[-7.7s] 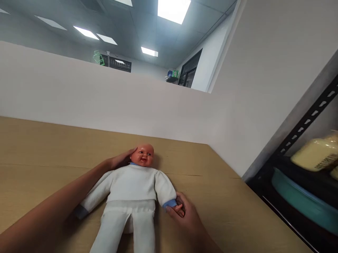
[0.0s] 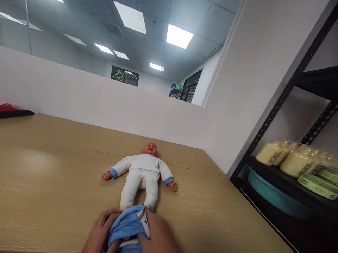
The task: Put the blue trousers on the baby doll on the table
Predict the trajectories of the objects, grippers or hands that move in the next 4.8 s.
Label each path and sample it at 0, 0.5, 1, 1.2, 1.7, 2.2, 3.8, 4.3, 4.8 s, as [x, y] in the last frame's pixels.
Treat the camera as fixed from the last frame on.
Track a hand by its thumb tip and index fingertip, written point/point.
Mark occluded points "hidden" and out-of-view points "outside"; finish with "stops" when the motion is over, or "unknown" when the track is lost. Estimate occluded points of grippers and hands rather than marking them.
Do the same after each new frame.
blue trousers: [128, 226] [129, 222] [133, 217] [135, 215] [131, 218] [132, 215] [145, 218] [147, 217] [153, 216]
right hand: [142, 239]/[136, 216] [142, 234]/[135, 202] [146, 222]/[138, 210] [147, 218]/[141, 210] [142, 228]/[137, 211] [140, 218]/[139, 210] [151, 200]/[150, 193] [160, 195]/[152, 204] [170, 198]/[160, 202]

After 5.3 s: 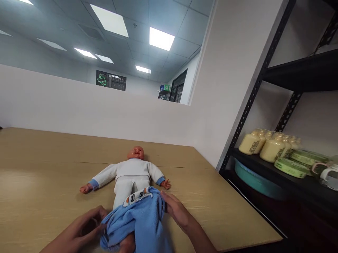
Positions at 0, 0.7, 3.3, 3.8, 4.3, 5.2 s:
blue trousers: [138, 221] [142, 229] [141, 232] [139, 227] [139, 229] [136, 213]
left hand: [110, 222]/[110, 230] [146, 221]/[147, 195] [137, 226]/[144, 207] [141, 206]/[144, 199] [144, 213]/[145, 198] [138, 207]/[137, 188]
right hand: [161, 191]/[152, 200] [153, 228]/[145, 212] [151, 226]/[154, 213] [149, 220]/[152, 205] [151, 214]/[152, 202] [157, 209]/[153, 201]

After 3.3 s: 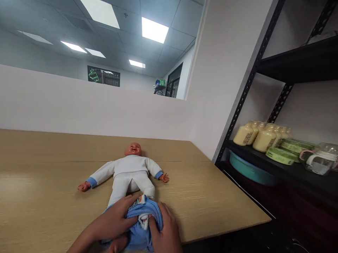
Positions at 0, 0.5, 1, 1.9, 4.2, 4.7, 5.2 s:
baby doll in white outfit: [130, 173] [130, 173] [130, 173] [130, 173] hidden hidden [130, 149]
blue trousers: [142, 223] [139, 219] [139, 221] [135, 207] hidden hidden [132, 181]
left hand: [137, 218]/[143, 200] [140, 200]/[143, 193] [143, 206]/[143, 192] [137, 200]/[135, 184] unknown
right hand: [151, 218]/[153, 205] [148, 212]/[151, 198] [150, 206]/[151, 195] [156, 201]/[151, 194] unknown

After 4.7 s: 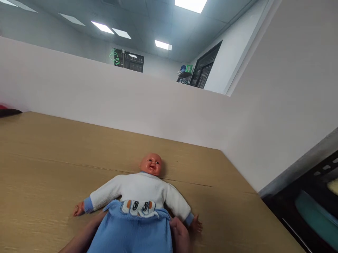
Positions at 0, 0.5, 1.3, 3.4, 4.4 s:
baby doll in white outfit: hidden [144, 197] [144, 197] [144, 197] [136, 191]
blue trousers: hidden [142, 231] [144, 209] [142, 216] [137, 216]

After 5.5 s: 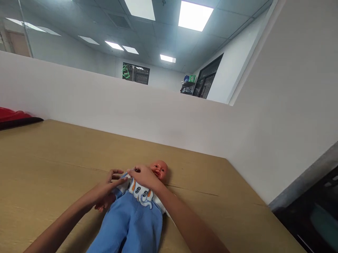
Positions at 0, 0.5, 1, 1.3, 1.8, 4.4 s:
baby doll in white outfit: [140, 200] [138, 197] [138, 199] [139, 200] [142, 203] [151, 209]
blue trousers: [133, 221] [132, 219] [129, 223] [129, 223] [139, 232] [150, 238]
left hand: [128, 178]/[123, 176] [116, 194]/[120, 189] [110, 191]/[108, 191] [109, 191]/[107, 188] [156, 207]/[158, 200] [182, 217]/[186, 187]
right hand: [129, 171]/[129, 177] [131, 173]/[134, 171] [136, 178]/[142, 177] [155, 210]/[152, 199] [193, 230]/[188, 213] unknown

